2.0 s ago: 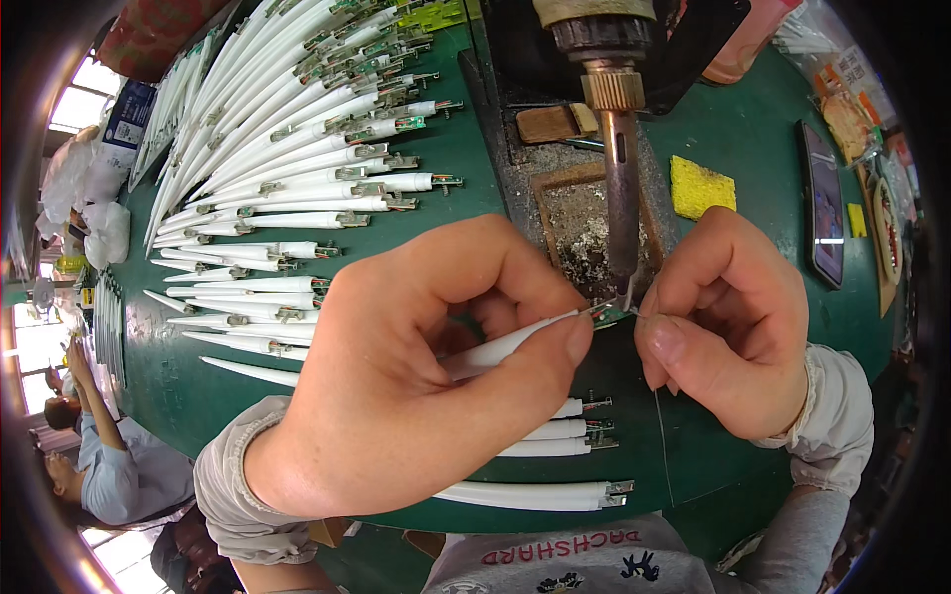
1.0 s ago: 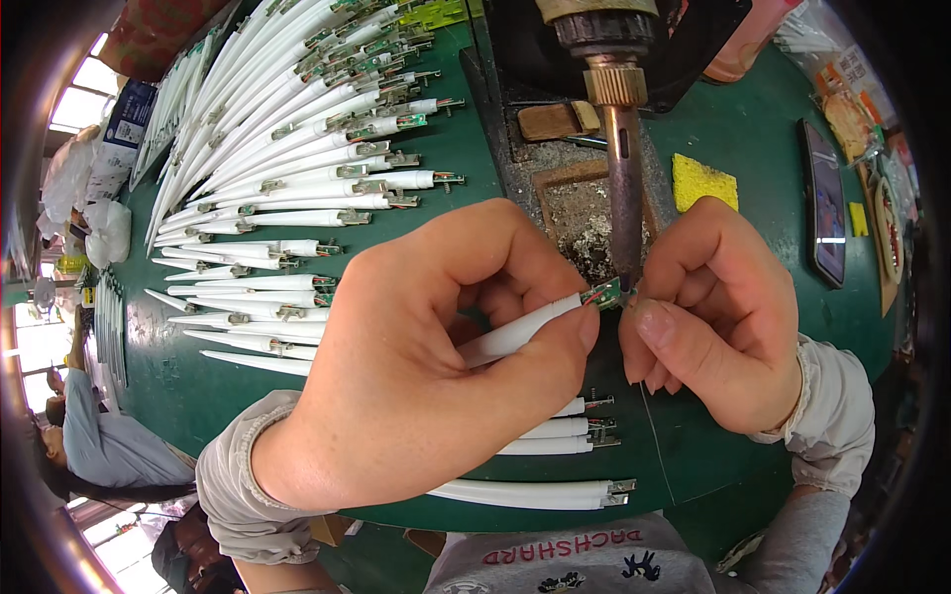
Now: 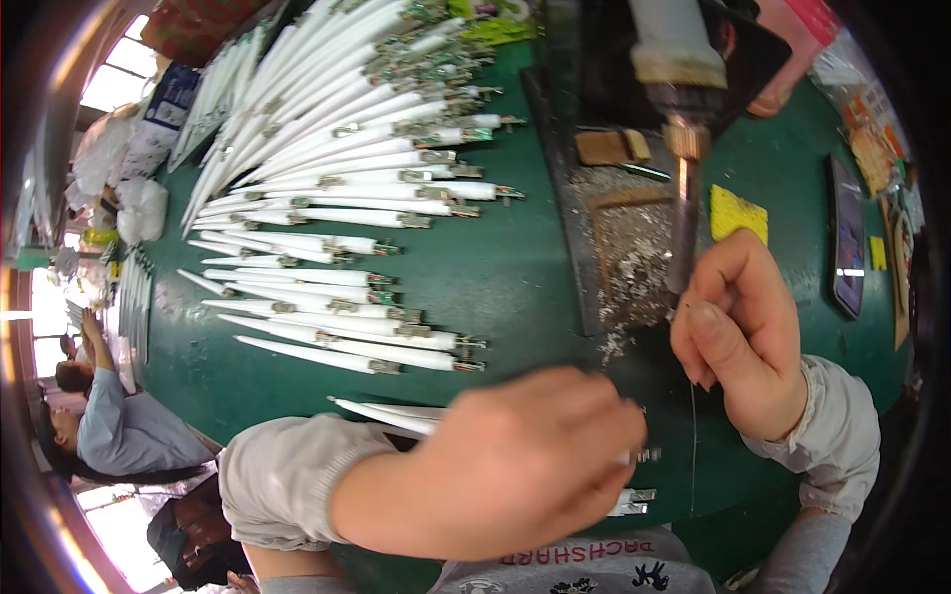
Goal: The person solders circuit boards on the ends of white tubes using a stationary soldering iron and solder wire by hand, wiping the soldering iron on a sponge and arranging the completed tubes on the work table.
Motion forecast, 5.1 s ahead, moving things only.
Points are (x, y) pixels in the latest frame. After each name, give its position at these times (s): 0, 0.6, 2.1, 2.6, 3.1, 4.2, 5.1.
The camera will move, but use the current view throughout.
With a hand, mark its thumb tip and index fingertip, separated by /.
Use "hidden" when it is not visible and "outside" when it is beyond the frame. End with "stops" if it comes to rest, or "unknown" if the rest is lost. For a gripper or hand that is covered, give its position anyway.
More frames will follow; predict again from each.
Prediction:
thin solder wire: (694, 408) (690, 419) (673, 441) (688, 427) (688, 415) stops
white tube with circuit board: (438, 426) (496, 424) hidden hidden hidden hidden hidden
white tube with circuit board: hidden hidden (589, 396) (550, 357) (557, 357) (633, 326) (637, 312)
left hand: (608, 458)/(624, 447) (392, 200)/(403, 177) (602, 414)/(603, 386) (619, 352)/(608, 348) (616, 351)/(605, 333) (614, 336)/(595, 327) (616, 326)/(608, 316)
right hand: (702, 313)/(707, 306) (685, 322)/(695, 319) (688, 368)/(697, 333) (686, 364)/(705, 339) (689, 338)/(704, 317) (687, 334)/(704, 309) (687, 321)/(696, 300)

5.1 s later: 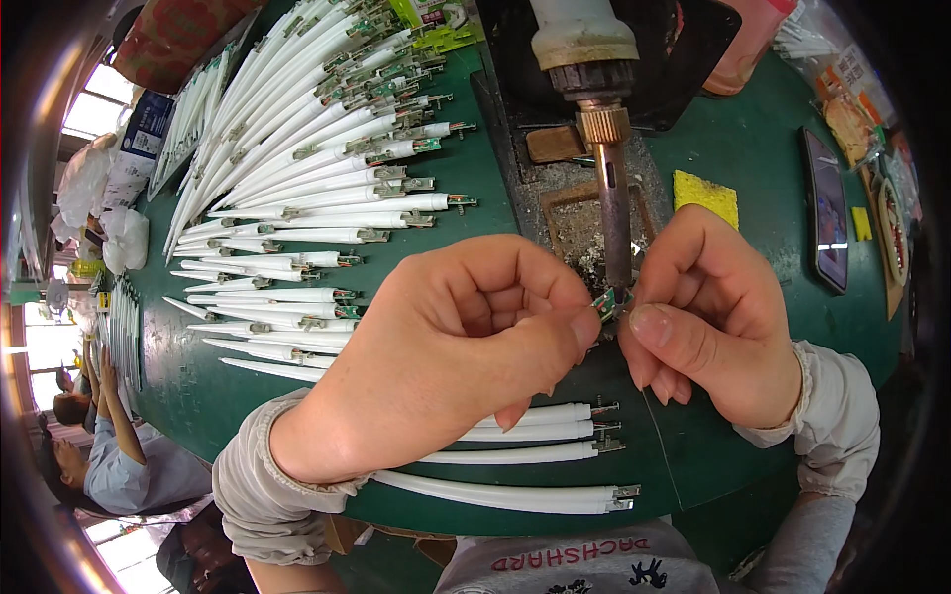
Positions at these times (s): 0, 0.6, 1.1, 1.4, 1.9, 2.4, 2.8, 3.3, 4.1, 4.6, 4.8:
thin solder wire: (649, 408) (677, 409) (679, 423) (677, 427) (676, 431) (653, 456) (643, 460) (641, 459) (682, 431) (668, 422) (666, 421)
white tube with circuit board: (594, 309) (588, 333) (438, 435) hidden hidden hidden hidden hidden hidden hidden hidden
white tube with circuit board: hidden hidden hidden hidden (287, 177) (393, 273) (556, 407) (504, 409) (492, 365) (494, 352) (498, 352)
left hand: (573, 324)/(565, 315) (570, 339)/(565, 332) (583, 471)/(603, 450) (558, 464)/(578, 439) (282, 223)/(281, 208) (488, 398)/(497, 372) (551, 410)/(570, 383) (570, 418)/(568, 391) (555, 353)/(555, 336) (556, 341)/(553, 319) (556, 341)/(554, 320)
right hand: (645, 314)/(657, 291) (662, 295)/(664, 294) (659, 310)/(669, 309) (654, 317)/(666, 309) (644, 319)/(657, 312) (634, 390)/(645, 358) (636, 404)/(632, 363) (632, 407)/(630, 360) (660, 341)/(664, 335) (651, 318)/(656, 311) (656, 323)/(660, 316)

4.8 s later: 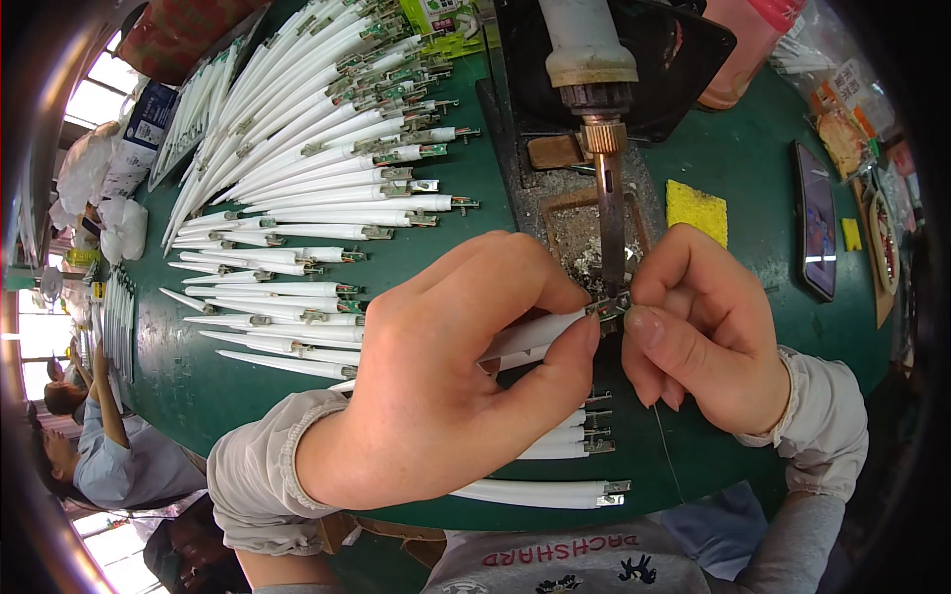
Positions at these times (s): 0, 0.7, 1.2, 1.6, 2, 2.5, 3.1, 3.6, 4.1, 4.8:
thin solder wire: (657, 411) (659, 409) (642, 407) (637, 409) (644, 403) (646, 414) (642, 435) (648, 436) (645, 422) (648, 405)
white tube with circuit board: (498, 345) (499, 356) (486, 348) (482, 348) (474, 354) hidden hidden hidden hidden hidden
white tube with circuit board: hidden hidden hidden hidden hidden hidden (485, 311) (492, 386) (488, 373) (486, 357)
left hand: (553, 335)/(551, 314) (548, 349)/(550, 328) (556, 340)/(551, 316) (557, 333)/(552, 308) (547, 344)/(542, 320) (512, 416)/(526, 396) (431, 320)/(449, 298) (557, 401)/(556, 374) (552, 375)/(548, 362) (567, 346)/(551, 332)
right hand: (647, 318)/(650, 313) (626, 339)/(633, 305) (644, 307)/(643, 296) (645, 304)/(652, 294) (650, 302)/(650, 290) (651, 317)/(651, 309) (620, 374)/(638, 341) (624, 380)/(628, 347) (638, 358)/(640, 322) (646, 324)/(662, 307)

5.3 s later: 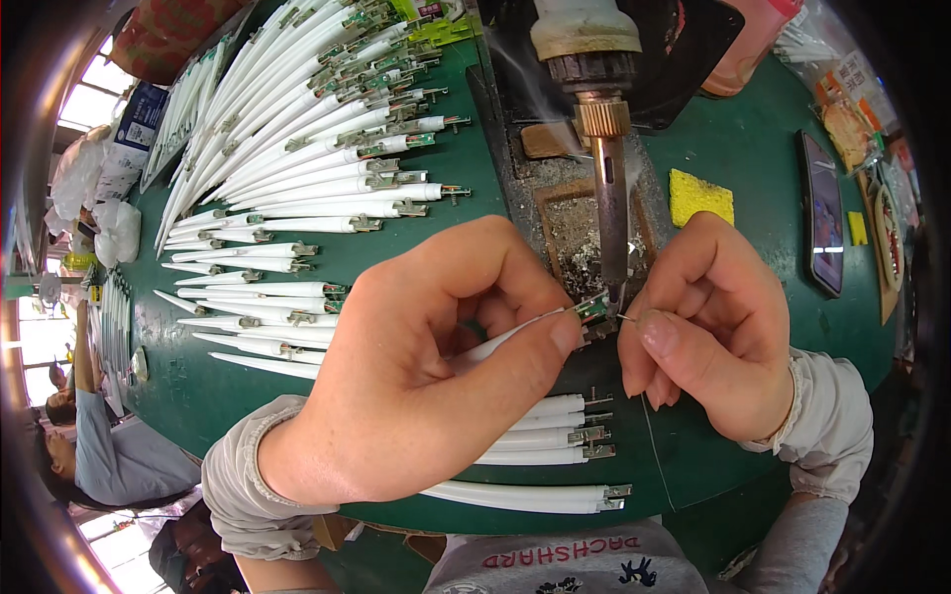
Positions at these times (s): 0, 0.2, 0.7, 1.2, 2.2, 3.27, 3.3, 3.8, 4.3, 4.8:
thin solder wire: (646, 411) (641, 409) (639, 407) (653, 411) (635, 418) (629, 421) (629, 421) (630, 422) (645, 423) (643, 413)
white tube with circuit board: (468, 358) (481, 352) (574, 312) (489, 359) (497, 376) (503, 358) (503, 358) (504, 369) (485, 378) (480, 364)
left hand: (554, 349)/(541, 331) (562, 340)/(544, 325) (562, 334)/(546, 322) (565, 350)/(549, 327) (560, 370)/(553, 334) (578, 351)/(560, 327) (579, 349)/(562, 327) (574, 364)/(558, 331) (555, 360)/(548, 340) (556, 348)/(549, 328)
right hand: (657, 323)/(670, 299) (649, 324)/(665, 300) (655, 310)/(659, 290) (663, 318)/(662, 295) (631, 343)/(653, 317) (622, 343)/(645, 316) (622, 342)/(645, 315) (620, 349)/(644, 324) (631, 352)/(656, 323) (648, 324)/(662, 303)

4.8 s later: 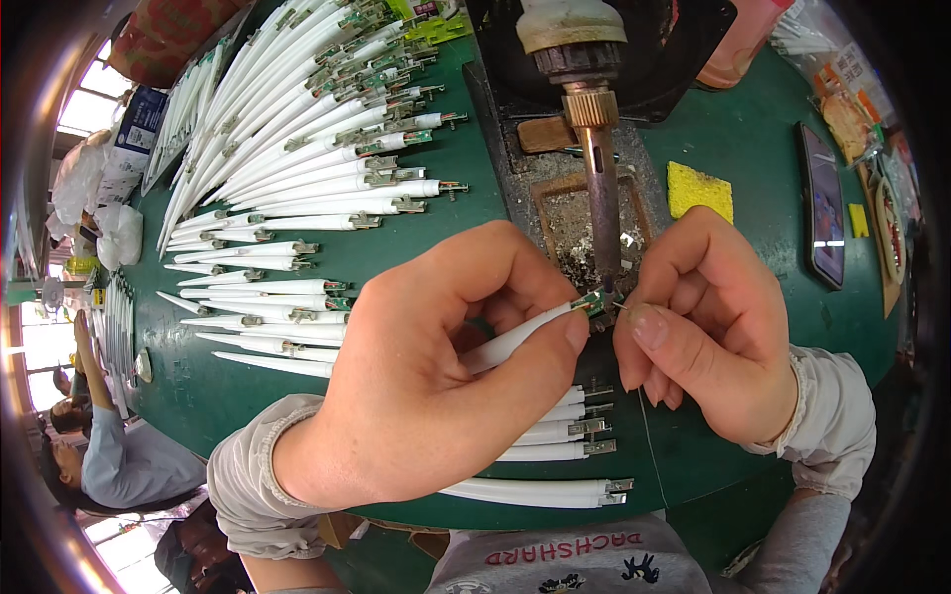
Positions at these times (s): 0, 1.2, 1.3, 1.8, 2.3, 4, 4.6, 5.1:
thin solder wire: (642, 405) (667, 465) (668, 465) (666, 473) (636, 414) hidden (765, 357) (765, 357)
yellow sponge: (700, 193) (700, 193) (700, 193) (700, 193) (700, 193) (700, 193) (700, 188) (638, 372)
white tube with circuit board: (478, 358) (512, 381) (516, 385) (485, 398) (486, 356) hidden hidden hidden
bunch of white tubes: (535, 448) (535, 448) (535, 448) (535, 448) (535, 448) (535, 448) (443, 487) (421, 582)
left hand: (554, 341)/(546, 321) (549, 383)/(551, 363) (554, 387)/(555, 361) (560, 400)/(559, 371) (552, 342)/(545, 315) (534, 408)/(551, 388) (538, 497)/(597, 449) (426, 588)/(438, 545)
right hand: (645, 315)/(660, 295) (619, 363)/(620, 348) (622, 365)/(621, 357) (636, 399)/(640, 383) (639, 329)/(648, 306) unknown

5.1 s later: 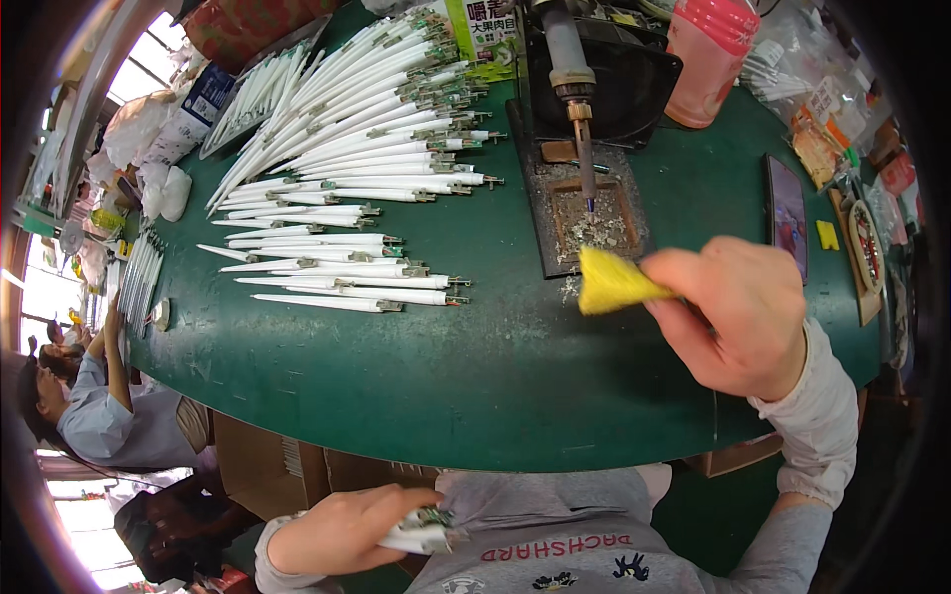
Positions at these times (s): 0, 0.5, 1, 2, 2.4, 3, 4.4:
thin solder wire: (715, 408) (715, 408) (724, 358) (730, 294) (670, 389) (644, 391) (640, 392)
yellow sponge: (617, 281) (601, 223) (654, 212) (682, 161) stops
white tube with circuit board: (327, 301) (327, 301) (327, 301) (327, 301) (335, 312) (522, 347) (529, 348)
left hand: (414, 549)/(435, 498) (401, 463)/(400, 452) (426, 437)/(424, 430) (396, 460)/(400, 439) (366, 322)/(373, 299) (570, 356)/(580, 338) (573, 354)/(584, 335)
right hand: (673, 299)/(673, 273) (636, 245)/(642, 230) (686, 222)/(684, 212) (733, 189)/(732, 182) (657, 344)/(661, 331) (633, 338)/(630, 309) (627, 342)/(624, 312)

